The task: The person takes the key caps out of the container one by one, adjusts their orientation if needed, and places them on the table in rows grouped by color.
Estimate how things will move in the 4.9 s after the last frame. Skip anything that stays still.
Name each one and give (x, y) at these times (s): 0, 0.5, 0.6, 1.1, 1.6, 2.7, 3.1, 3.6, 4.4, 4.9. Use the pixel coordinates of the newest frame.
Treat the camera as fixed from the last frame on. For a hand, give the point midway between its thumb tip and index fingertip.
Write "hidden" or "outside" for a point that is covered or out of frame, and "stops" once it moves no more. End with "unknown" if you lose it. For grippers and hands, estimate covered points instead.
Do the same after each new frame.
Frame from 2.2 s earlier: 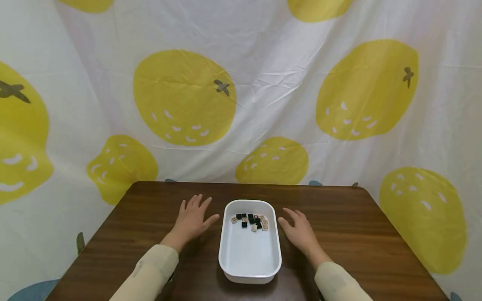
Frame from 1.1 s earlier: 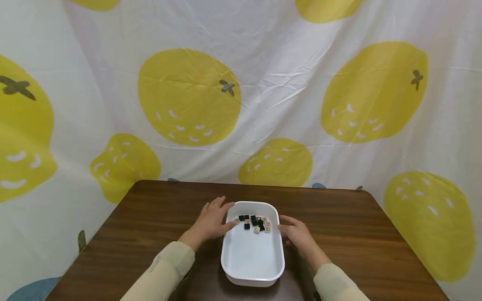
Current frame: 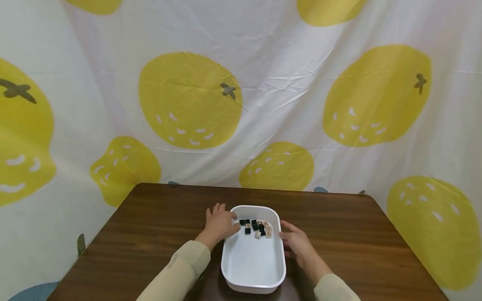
light pink keycap: (237, 225) hidden hidden hidden (242, 224) (241, 216) (247, 216) (247, 217) (246, 214) (246, 212)
left hand: (242, 219) (240, 221) (240, 222) (240, 221) (244, 221) (244, 215) (250, 215) (249, 215) (249, 211) (249, 205)

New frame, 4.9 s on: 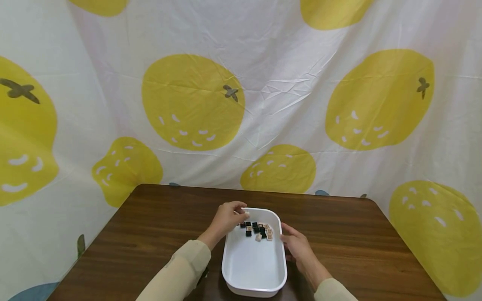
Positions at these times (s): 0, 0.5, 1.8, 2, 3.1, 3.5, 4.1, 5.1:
light pink keycap: (247, 214) (224, 208) (203, 229) stops
left hand: (250, 208) (229, 205) (209, 226) (209, 226) (250, 209) (259, 222) (259, 232) (260, 230)

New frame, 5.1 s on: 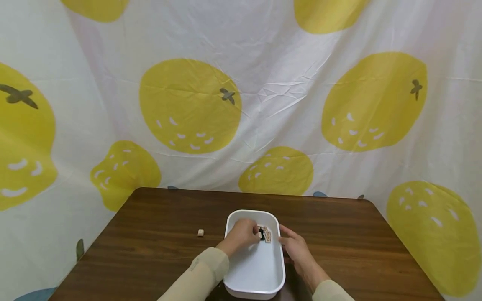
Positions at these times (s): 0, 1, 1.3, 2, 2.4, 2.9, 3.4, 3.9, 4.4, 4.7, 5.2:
light pink keycap: (259, 235) (245, 212) (219, 207) (191, 230) (194, 232) stops
left hand: (258, 232) (249, 209) (224, 204) (197, 225) (201, 227) (201, 226) (211, 211) (260, 217) (267, 233) (266, 237) (268, 239)

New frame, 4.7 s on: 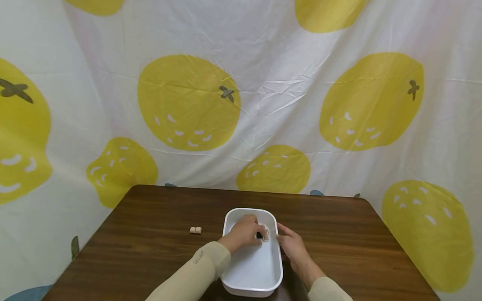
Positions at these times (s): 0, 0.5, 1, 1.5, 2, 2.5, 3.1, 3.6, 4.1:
light pink keycap: (265, 238) (265, 242) (265, 238) (263, 233) (266, 231) (258, 227) (242, 213) (218, 210) (191, 215)
left hand: (264, 235) (266, 237) (266, 233) (263, 230) (264, 226) (261, 224) (246, 211) (223, 208) (197, 211)

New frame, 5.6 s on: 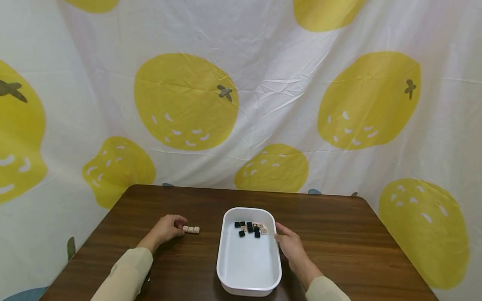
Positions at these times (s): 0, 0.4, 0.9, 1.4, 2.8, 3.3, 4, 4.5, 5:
light pink keycap: (264, 232) (264, 232) (264, 232) (264, 232) (263, 236) (261, 229) (256, 228) (255, 225) (250, 220)
left hand: (192, 224) (194, 207) (239, 204) (260, 220) (263, 232) (261, 225) (257, 224) (258, 220) (253, 217)

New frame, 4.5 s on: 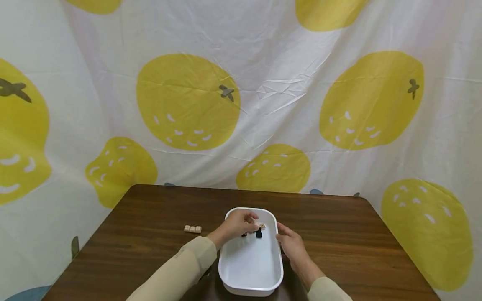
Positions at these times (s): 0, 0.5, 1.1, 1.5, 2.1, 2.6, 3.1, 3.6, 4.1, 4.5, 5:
light pink keycap: (257, 225) (252, 220) (232, 211) (217, 210) (179, 219) (179, 228) stops
left hand: (260, 220) (255, 217) (237, 209) (222, 207) (188, 216) (186, 224) (188, 225) (188, 221) (222, 203) (246, 215) (248, 224)

